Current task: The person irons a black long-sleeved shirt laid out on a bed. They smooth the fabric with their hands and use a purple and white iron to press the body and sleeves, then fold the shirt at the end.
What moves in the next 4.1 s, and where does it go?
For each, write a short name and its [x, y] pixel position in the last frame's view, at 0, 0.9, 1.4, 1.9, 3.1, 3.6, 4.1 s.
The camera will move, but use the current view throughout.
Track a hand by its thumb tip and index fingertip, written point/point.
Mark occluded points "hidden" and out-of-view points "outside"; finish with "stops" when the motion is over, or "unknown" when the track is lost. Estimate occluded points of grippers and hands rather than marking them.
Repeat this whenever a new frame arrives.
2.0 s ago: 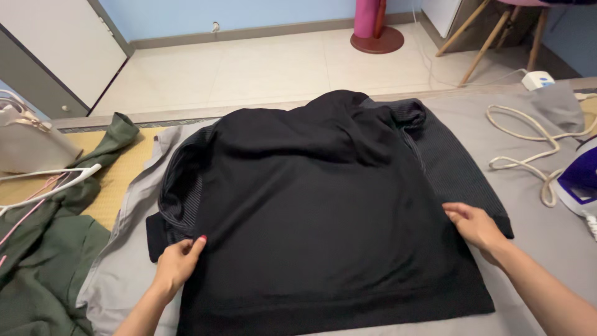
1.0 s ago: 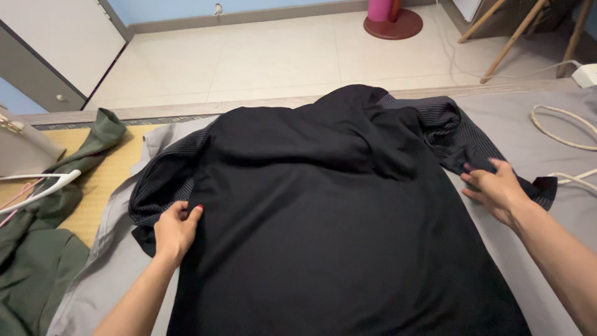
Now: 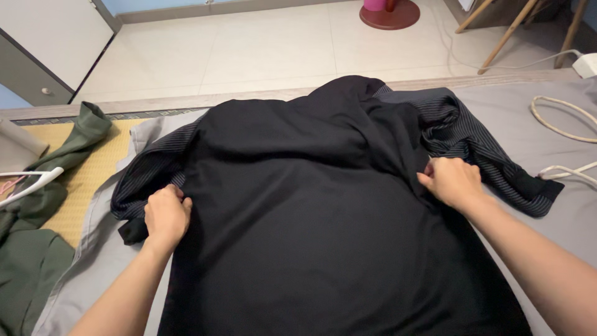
black long-sleeved shirt: [322, 207] [326, 204] [327, 207] [321, 224] [326, 242] stops
left hand: [189, 199]/[180, 195] [176, 192]/[166, 192] [184, 207]/[173, 209] [172, 242]/[163, 252] [227, 280]/[201, 257] [366, 255]/[353, 228] [378, 263]/[370, 234]
right hand: [419, 179]/[430, 176] [465, 160]/[475, 150] [453, 184]/[469, 180] [469, 216]/[480, 222] [547, 259]/[581, 262] outside outside

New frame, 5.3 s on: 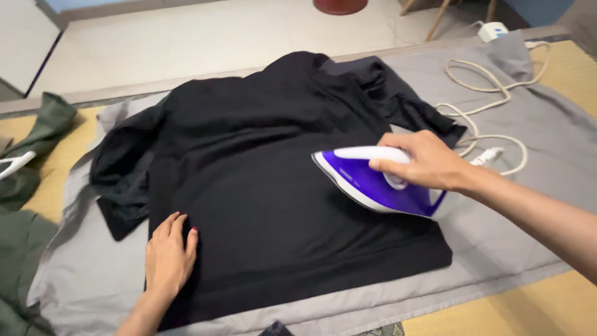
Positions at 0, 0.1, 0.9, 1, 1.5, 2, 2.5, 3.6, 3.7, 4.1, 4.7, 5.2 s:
purple and white iron: [382, 180] [382, 194] [390, 252] [394, 246] [365, 226] [352, 198] [359, 203] [362, 213] [363, 212] [367, 216] [321, 233] [350, 220]
left hand: [194, 230]/[183, 215] [183, 237]/[172, 223] [149, 261]/[143, 271] [149, 262]/[142, 270] [149, 258]/[146, 265] [153, 258]/[153, 271] [158, 257]/[156, 271] [157, 284]/[151, 286] [159, 284]/[150, 286] [154, 279]/[150, 293] [148, 282]/[145, 295] [152, 275]/[145, 281]
right hand: [372, 164]/[376, 159] [366, 183]/[379, 177] [372, 260]/[394, 234] [378, 256]/[399, 230] [347, 240]/[366, 213] [330, 208]/[349, 190] [345, 224]/[366, 202] [347, 212]/[363, 200] [348, 212]/[365, 201] [354, 221]/[368, 206] [305, 247]/[320, 219] [339, 228]/[354, 208]

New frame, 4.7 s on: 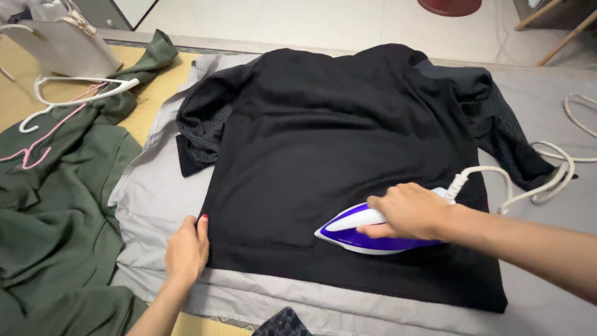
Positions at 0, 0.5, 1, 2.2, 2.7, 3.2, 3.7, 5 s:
purple and white iron: [384, 225] [421, 224] [502, 241] [349, 205] [327, 207] [303, 222] [284, 193] [264, 221]
left hand: [203, 217]/[197, 228] [208, 212]/[201, 215] [208, 182]/[202, 191] [203, 204]/[199, 217] [195, 211]/[191, 219] [196, 213]/[191, 225] [193, 230]/[194, 240] [179, 262]/[179, 274]
right hand: [360, 233]/[380, 212] [399, 227]/[418, 213] [492, 244]/[503, 232] [321, 203]/[345, 195] [298, 207]/[321, 191] [272, 225]/[299, 212] [250, 191]/[281, 177] [232, 228]/[262, 210]

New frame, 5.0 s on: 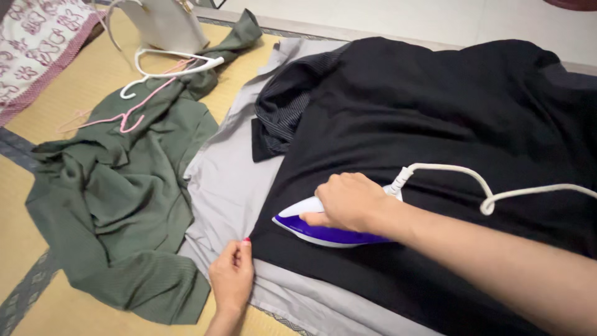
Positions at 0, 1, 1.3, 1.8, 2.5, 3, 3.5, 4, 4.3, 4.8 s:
black long-sleeved shirt: [429, 179] [446, 174] [438, 171] [441, 170] [430, 175] [430, 175] [430, 175] [430, 175] [430, 175] [435, 172]
purple and white iron: [338, 219] [356, 228] [355, 200] [379, 216] [545, 244] [590, 291] [586, 246] [585, 283] [586, 288] [524, 232]
left hand: [246, 241]/[244, 253] [291, 146]/[286, 149] [293, 138]/[288, 140] [276, 174]/[272, 184] [450, 293]/[451, 286] outside/[498, 334] outside outside [465, 281]/[472, 270] [303, 148]/[302, 135]
right hand: [304, 222]/[335, 207] [322, 229]/[355, 216] [321, 198]/[352, 188] [343, 211]/[377, 205] [517, 233]/[557, 237] [561, 290]/outside [556, 235]/[596, 236] [558, 280]/[594, 276] [550, 286]/[589, 275] [486, 220]/[521, 222]

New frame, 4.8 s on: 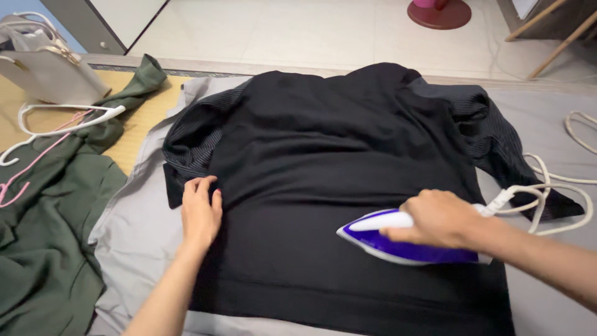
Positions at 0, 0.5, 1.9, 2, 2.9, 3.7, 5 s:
black long-sleeved shirt: [347, 191] [348, 190] [343, 187] [342, 187] [333, 194] [333, 194] [342, 194]
purple and white iron: [413, 235] [312, 245] [253, 217] [256, 226] [474, 245] outside [595, 269]
left hand: [217, 190]/[213, 177] [207, 172]/[202, 174] [196, 170]/[196, 172] [200, 176]/[201, 176] [287, 227]/[273, 203] [274, 217]/[270, 204] [201, 255]/[189, 240]
right hand: [383, 232]/[412, 226] [286, 262]/[318, 238] [211, 218]/[241, 204] [217, 227]/[248, 212] [449, 222]/[484, 231] outside [496, 285]/[508, 288]

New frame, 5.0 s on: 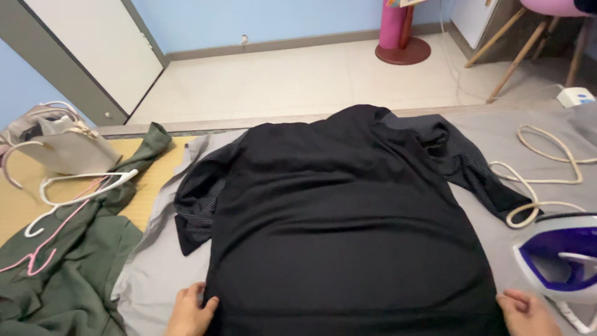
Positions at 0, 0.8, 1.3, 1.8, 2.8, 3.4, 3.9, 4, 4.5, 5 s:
black long-sleeved shirt: [340, 222] [343, 228] [340, 232] [340, 248] [342, 249] [338, 217] stops
purple and white iron: [562, 259] [562, 259] [562, 259] [562, 259] [564, 253] [471, 263] [463, 300] [458, 276] [409, 192] [407, 240]
left hand: [214, 300]/[202, 287] [199, 309]/[200, 315] [206, 291]/[204, 297] [205, 284]/[199, 291] [228, 274]/[213, 260] [288, 233]/[291, 220] [350, 197]/[354, 184] [350, 198]/[353, 181] [327, 183]/[330, 165] [267, 197]/[261, 178]
right hand: [498, 290]/[512, 291] [507, 298]/[524, 307] [498, 279]/[503, 290] [496, 273]/[503, 283] [549, 282]/[596, 283] [475, 262]/[487, 260] [434, 318]/[462, 303] [430, 294]/[455, 279] [380, 186]/[410, 184] [382, 249]/[411, 239]

